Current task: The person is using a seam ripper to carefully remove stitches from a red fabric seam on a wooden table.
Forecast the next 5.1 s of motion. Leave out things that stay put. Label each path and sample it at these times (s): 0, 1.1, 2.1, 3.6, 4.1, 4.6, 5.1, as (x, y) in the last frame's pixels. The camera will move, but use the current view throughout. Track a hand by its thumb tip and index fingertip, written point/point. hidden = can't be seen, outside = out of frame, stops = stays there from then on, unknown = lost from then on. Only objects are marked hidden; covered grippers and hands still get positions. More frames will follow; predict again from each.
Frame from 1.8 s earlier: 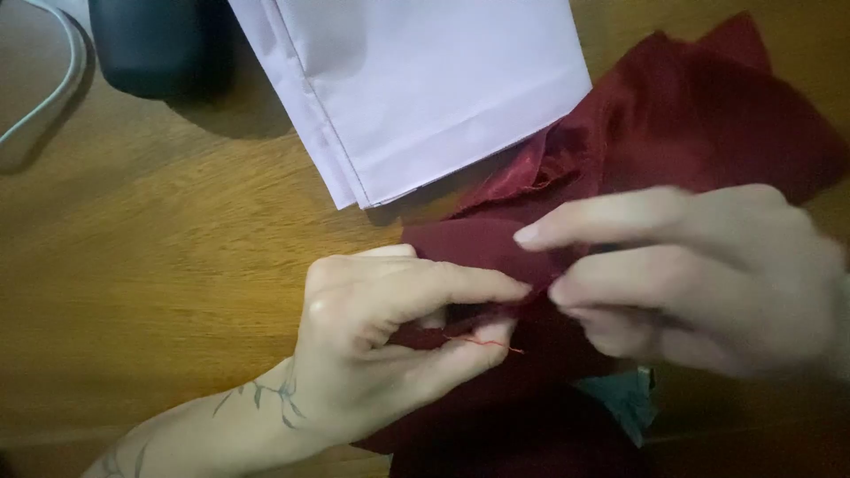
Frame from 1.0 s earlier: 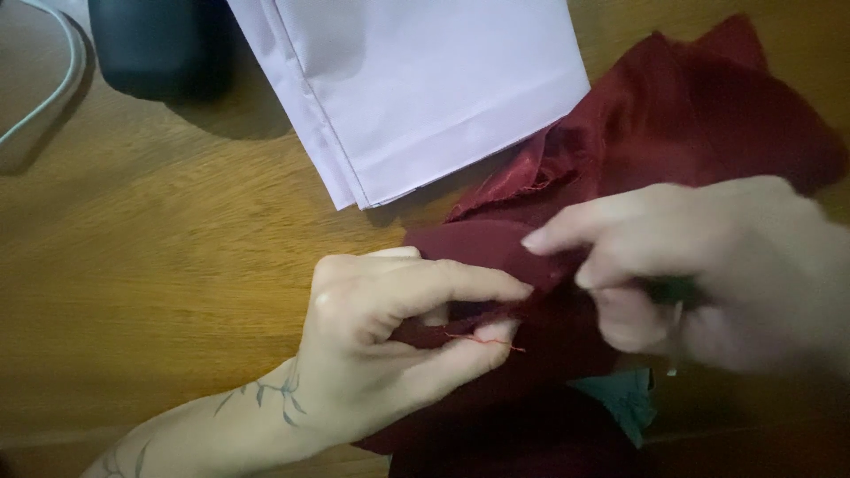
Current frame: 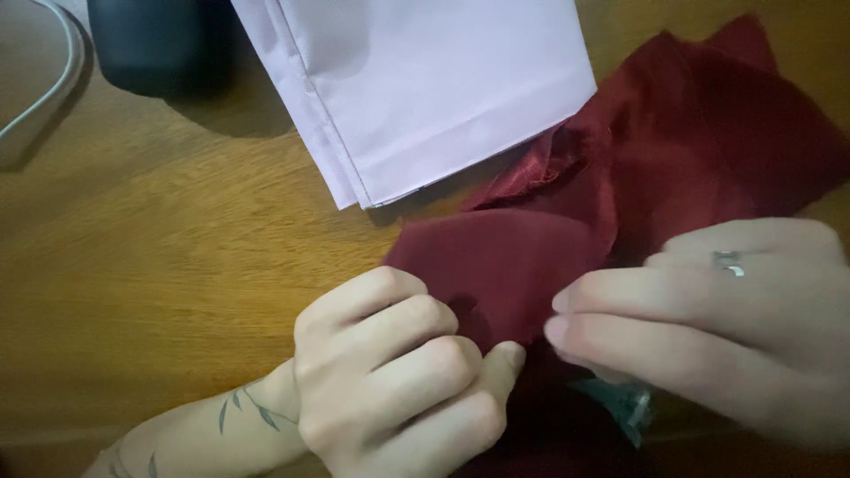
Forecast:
dark red fabric: (578, 246) (577, 240) (575, 243) (641, 245) (626, 253) (543, 361) (603, 384)
green-handled seam ripper: (635, 396) (621, 373) (609, 333) hidden hidden hidden hidden
left hand: (524, 312)/(457, 404) (490, 320)/(466, 365) (504, 295)/(480, 340) (537, 330)/(516, 315) (515, 296)/(499, 291) (506, 264)/(463, 279) (394, 307)/(415, 342)
right hand: (611, 335)/(579, 318) (568, 330)/(555, 314) (556, 311)/(529, 283) unknown

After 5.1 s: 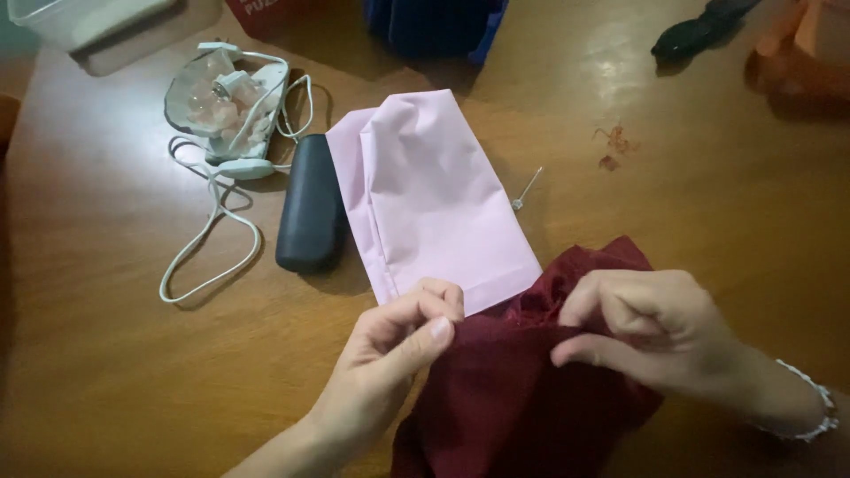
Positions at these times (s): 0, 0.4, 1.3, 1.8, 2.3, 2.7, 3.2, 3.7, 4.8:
dark red fabric: (525, 378) (493, 407) (504, 371) (496, 380) (498, 381) (509, 379) stops
left hand: (445, 329)/(450, 350) (404, 357)/(357, 387) (493, 404)/(494, 369) (459, 316)/(464, 344) (487, 347)/(438, 358) (499, 372)/(431, 359) (507, 384)/(466, 345) (509, 387)/(468, 348) (517, 393)/(473, 354)
right hand: (558, 356)/(652, 325) (600, 379)/(707, 338) (560, 365)/(642, 340) (541, 379)/(613, 360) (539, 372)/(617, 352) (591, 313)/(599, 350) (545, 358)/(519, 345) (546, 355)/(520, 347) (548, 342)/(528, 350)

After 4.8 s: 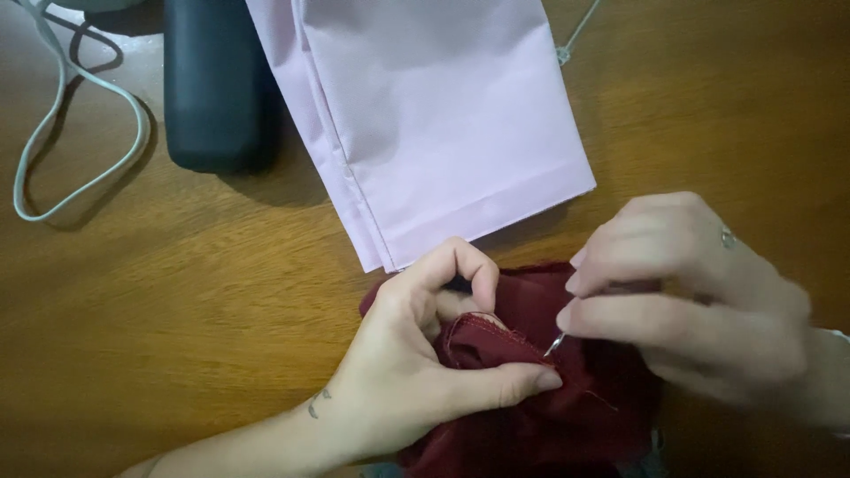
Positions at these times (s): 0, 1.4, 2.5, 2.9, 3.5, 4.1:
green-handled seam ripper: (562, 337) (543, 347) (546, 342) (545, 339) (540, 347) (563, 345)
left hand: (550, 380)/(481, 317) (554, 382)/(483, 325) (552, 378)/(479, 325) (550, 380)/(479, 325) (551, 378)/(482, 322) (560, 390)/(484, 339)
right hand: (608, 308)/(568, 313) (580, 307)/(547, 329) (579, 318)/(556, 322) (573, 312)/(553, 321) (573, 329)/(545, 328) (615, 317)/(572, 322)

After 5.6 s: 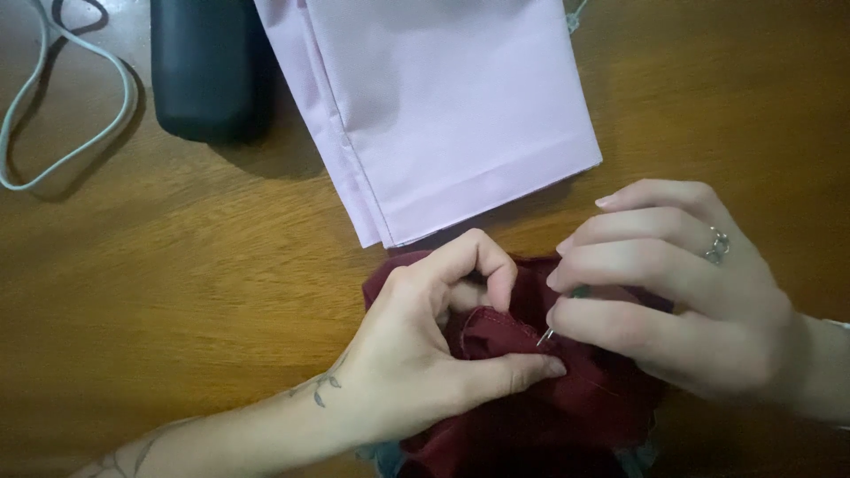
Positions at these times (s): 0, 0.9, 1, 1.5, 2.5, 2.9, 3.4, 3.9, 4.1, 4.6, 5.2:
green-handled seam ripper: (560, 319) (540, 333) (539, 337) (547, 331) (544, 335) (555, 338) (572, 320) (537, 319) (536, 317) (537, 319) (541, 326)
right hand: (595, 318)/(558, 316) (589, 298)/(544, 312) (579, 300)/(543, 316) (590, 299)/(556, 311) (590, 307)/(551, 316) (577, 296)/(564, 317) (610, 282)/(581, 299) (585, 308)/(541, 302) (579, 299)/(539, 302) (582, 305)/(543, 305) (585, 301)/(546, 305)

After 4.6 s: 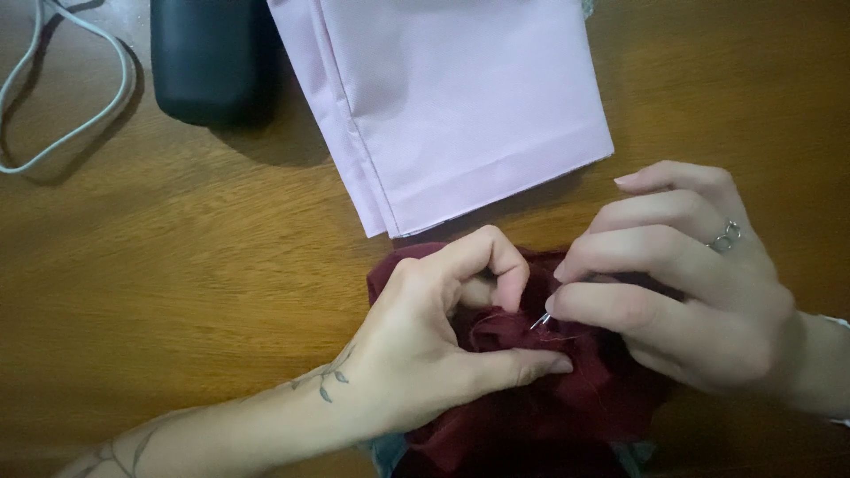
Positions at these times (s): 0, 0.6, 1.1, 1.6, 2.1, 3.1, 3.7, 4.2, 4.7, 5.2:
dark red fabric: (538, 340) (540, 344) (540, 344) (536, 344) (531, 345) (558, 382) (559, 382) (572, 384) (574, 376) (568, 368)
green-handled seam ripper: (549, 315) (552, 322) (548, 333) (548, 344) (552, 346) (609, 281) (648, 296) (687, 311) (777, 255) (675, 287)
left hand: (567, 366)/(495, 318) (569, 368)/(494, 317) (571, 367)/(495, 323) (570, 369)/(496, 324) (569, 366)/(500, 322) (586, 370)/(510, 325) (568, 361)/(562, 279) (562, 354)/(547, 322) (547, 340)/(530, 319) (541, 321)/(504, 290)
right hand: (597, 301)/(555, 301) (600, 298)/(557, 301) (591, 305)/(554, 311) (586, 311)/(553, 323) (577, 301)/(565, 331) (622, 254)/(628, 269) (591, 322)/(589, 315) (614, 323)/(612, 335) (688, 265)/(685, 272) (604, 318)/(593, 283)

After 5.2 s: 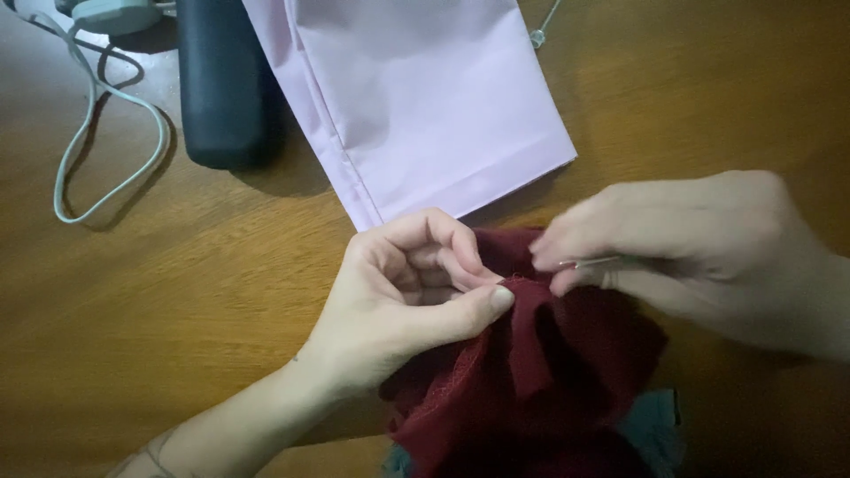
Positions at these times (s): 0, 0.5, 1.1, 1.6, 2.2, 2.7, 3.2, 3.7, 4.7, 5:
dark red fabric: (531, 339) (520, 340) (524, 302) (523, 295) (520, 295) (521, 298) (516, 300) (514, 300) (527, 310) (521, 313)
green-handled seam ripper: (614, 260) (627, 269) (689, 232) (574, 322) (569, 319) (567, 319) (552, 304) (543, 300) hidden hidden
left hand: (505, 300)/(471, 277) (505, 300)/(486, 271) (491, 314)/(480, 258) (487, 293)/(487, 242) (490, 295)/(488, 246) (491, 299)/(490, 247) (489, 297)/(490, 245) (490, 300)/(498, 264) (463, 290)/(467, 268) (492, 296)/(472, 265)
right hand: (560, 294)/(548, 265) (550, 355)/(540, 265) (660, 262)/(604, 253) (569, 345)/(566, 318) (558, 338)/(582, 346) (555, 341)/(592, 352) (552, 324)/(535, 284) (539, 326)/(525, 287) (592, 249)/(573, 213) (535, 287)/(533, 276)

